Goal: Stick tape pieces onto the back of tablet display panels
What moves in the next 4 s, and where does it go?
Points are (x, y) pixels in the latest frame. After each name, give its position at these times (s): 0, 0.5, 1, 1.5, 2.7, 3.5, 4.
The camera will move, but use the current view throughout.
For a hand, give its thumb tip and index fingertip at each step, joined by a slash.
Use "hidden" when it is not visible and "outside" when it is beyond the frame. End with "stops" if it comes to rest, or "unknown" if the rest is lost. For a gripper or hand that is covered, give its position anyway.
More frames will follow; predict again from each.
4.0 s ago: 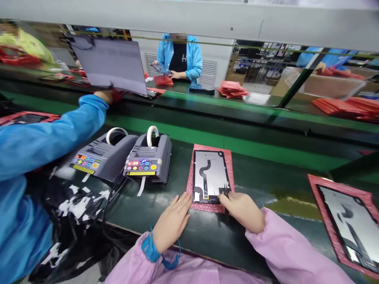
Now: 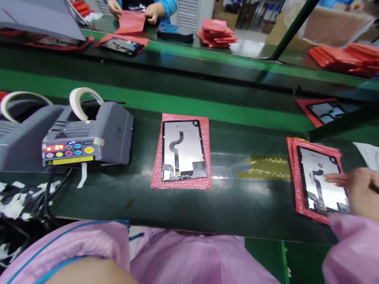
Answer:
black tweezers: (373, 187) (270, 168) (268, 166) (239, 180) (195, 184) (194, 186) (186, 175)
white tape strip: (83, 174) (77, 175) (71, 177) (65, 178) (152, 166) (146, 171) (140, 156)
right hand: (342, 164)/(326, 169) (256, 158)/(261, 166) (253, 156)/(260, 167) (223, 171)/(231, 182) (182, 175)/(187, 184) (182, 176)/(186, 183) (167, 178)/(177, 178)

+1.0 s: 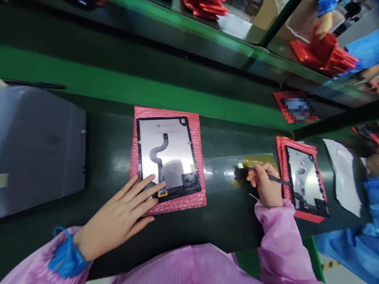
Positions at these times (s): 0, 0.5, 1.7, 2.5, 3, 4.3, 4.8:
display panel on pink bubble wrap: (168, 158) (168, 158) (168, 158) (168, 158) (168, 158) (163, 163) (155, 99)
display panel on pink bubble wrap: (298, 107) (298, 107) (298, 107) (298, 107) (298, 107) (298, 107) (243, 99)
black tweezers: (272, 177) (247, 199) (194, 212) (192, 213) (187, 215) (169, 129) hidden
white tape strip: outside outside (130, 206) (119, 225) (97, 232) hidden hidden
left hand: (155, 216)/(164, 204) outside/(34, 256) (149, 207)/(163, 183) (146, 214)/(165, 203) (146, 218)/(167, 215) (133, 185)/(156, 172) (172, 130)/(170, 113)
right hand: (257, 166)/(261, 175) (228, 189)/(235, 198) (174, 198)/(181, 209) (174, 197)/(181, 208) (157, 220)/(173, 220) (159, 132)/(167, 129) (261, 111)/(252, 109)

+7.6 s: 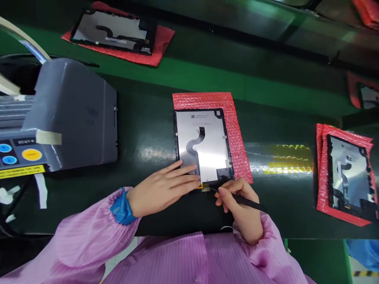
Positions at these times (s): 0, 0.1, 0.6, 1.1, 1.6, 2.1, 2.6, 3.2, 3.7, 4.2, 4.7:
display panel on pink bubble wrap: (351, 177) (351, 177) (351, 177) (351, 177) (351, 177) (351, 177) (351, 177) (351, 177) (351, 177) (355, 170) (373, 167)
display panel on pink bubble wrap: (203, 148) (203, 148) (203, 148) (203, 148) (203, 148) (203, 148) (203, 148) (203, 148) (201, 144) (166, 65) (145, 62)
black tweezers: (239, 199) (235, 199) (230, 200) (230, 201) (241, 203) (248, 216) (220, 199) (208, 147) (220, 130) (331, 203) (356, 213)
white tape strip: (41, 190) (41, 190) (41, 190) (41, 190) (41, 190) (54, 191) (194, 189) (194, 157) (176, 114) (159, 76) (147, 71)
left hand: (182, 189)/(201, 186) (183, 187)/(200, 184) (182, 185)/(201, 181) (182, 186)/(203, 182) (182, 188)/(205, 189) (22, 215)/(92, 194) (196, 221)/(213, 215) (172, 167)/(191, 163) (192, 193)/(206, 181) (225, 96)/(218, 69) outside/(354, 181)
right hand: (219, 188)/(227, 198) (215, 188)/(223, 199) (208, 189)/(217, 198) (209, 190)/(216, 198) (219, 186)/(229, 196) (234, 195)/(226, 195) (180, 203)/(208, 193) (182, 152)/(202, 148) (201, 121)/(218, 123) (316, 189)/(326, 191) (369, 206)/(363, 207)

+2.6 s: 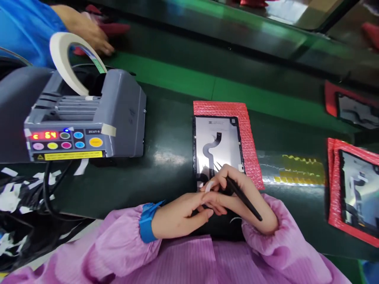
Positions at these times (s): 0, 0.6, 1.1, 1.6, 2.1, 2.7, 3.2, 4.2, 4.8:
display panel on pink bubble wrap: hidden hidden hidden hidden (356, 181) (240, 132) (232, 145) (229, 144) (229, 144)
display panel on pink bubble wrap: (361, 192) (361, 192) (361, 192) (368, 186) outside (357, 190) stops
display panel on pink bubble wrap: (218, 151) (218, 151) (217, 145) (210, 72) (158, 67) stops
black tweezers: (240, 193) (226, 149) (237, 135) (343, 216) (371, 229) (331, 197) (318, 190) (259, 185) (258, 186)
white tape strip: (208, 187) (205, 152) (205, 114) (205, 80) (163, 73) stops
left hand: (214, 214)/(229, 211) (190, 165)/(207, 163) (206, 191)/(220, 181) (243, 105)/(238, 81) outside/(368, 196) (243, 143)/(236, 119) (216, 182)/(227, 154) (213, 190)/(225, 172) (214, 189)/(225, 173)
right hand: (204, 194)/(227, 189) (202, 152)/(219, 150) (220, 125)/(236, 128) (328, 200)/(338, 203) outside/(378, 224) (319, 183)/(317, 186) (297, 176)/(298, 185) (239, 177)/(244, 184) (237, 177)/(243, 184)

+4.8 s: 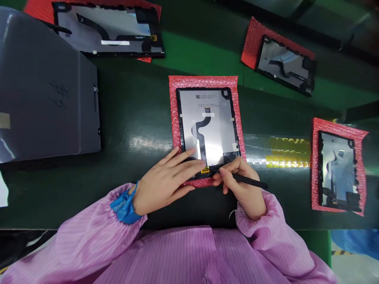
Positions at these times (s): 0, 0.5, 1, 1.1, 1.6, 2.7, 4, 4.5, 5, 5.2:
display panel on pink bubble wrap: (208, 131) (208, 131) (210, 133) (210, 131) (170, 56) (161, 18) stops
display panel on pink bubble wrap: (286, 65) (286, 65) (286, 65) (286, 65) hidden (209, 146) (198, 143) stops
black tweezers: (241, 178) (241, 178) (278, 155) (270, 120) hidden (304, 158) (234, 195) (233, 194) (240, 195) (239, 198)
left hand: (193, 184)/(205, 166) (193, 184)/(204, 170) (200, 185)/(211, 169) (199, 179)/(212, 165) (186, 95)/(185, 75) (191, 124)/(199, 114) (185, 186)/(200, 175) (178, 184)/(198, 182) (182, 192)/(202, 179) (20, 210)/(106, 170)
right hand: (218, 170)/(225, 176) (217, 169)/(224, 176) (257, 137)/(253, 132) (261, 113)/(257, 107) unknown

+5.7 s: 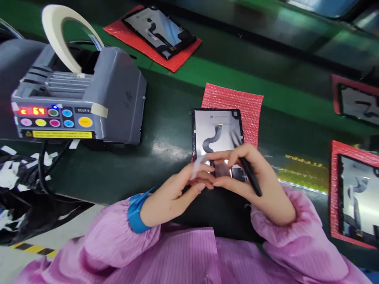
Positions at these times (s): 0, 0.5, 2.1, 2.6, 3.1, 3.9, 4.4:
display panel on pink bubble wrap: (359, 103) (359, 103) (316, 63) (326, 101) (265, 115) (220, 126) (222, 127)
black tweezers: (248, 169) (230, 141) hidden (326, 156) (314, 172) (320, 167) (312, 169)
white tape strip: (197, 167) (208, 146) (166, 37) stops
left hand: (202, 184)/(211, 171) (192, 173)/(208, 170) (303, 113)/(303, 105) unknown
right hand: (217, 179)/(233, 173) (206, 147)/(227, 146) (312, 66)/(306, 66) (316, 141)/(305, 134) (302, 161)/(296, 164) (305, 151)/(309, 162) (292, 153)/(298, 166)

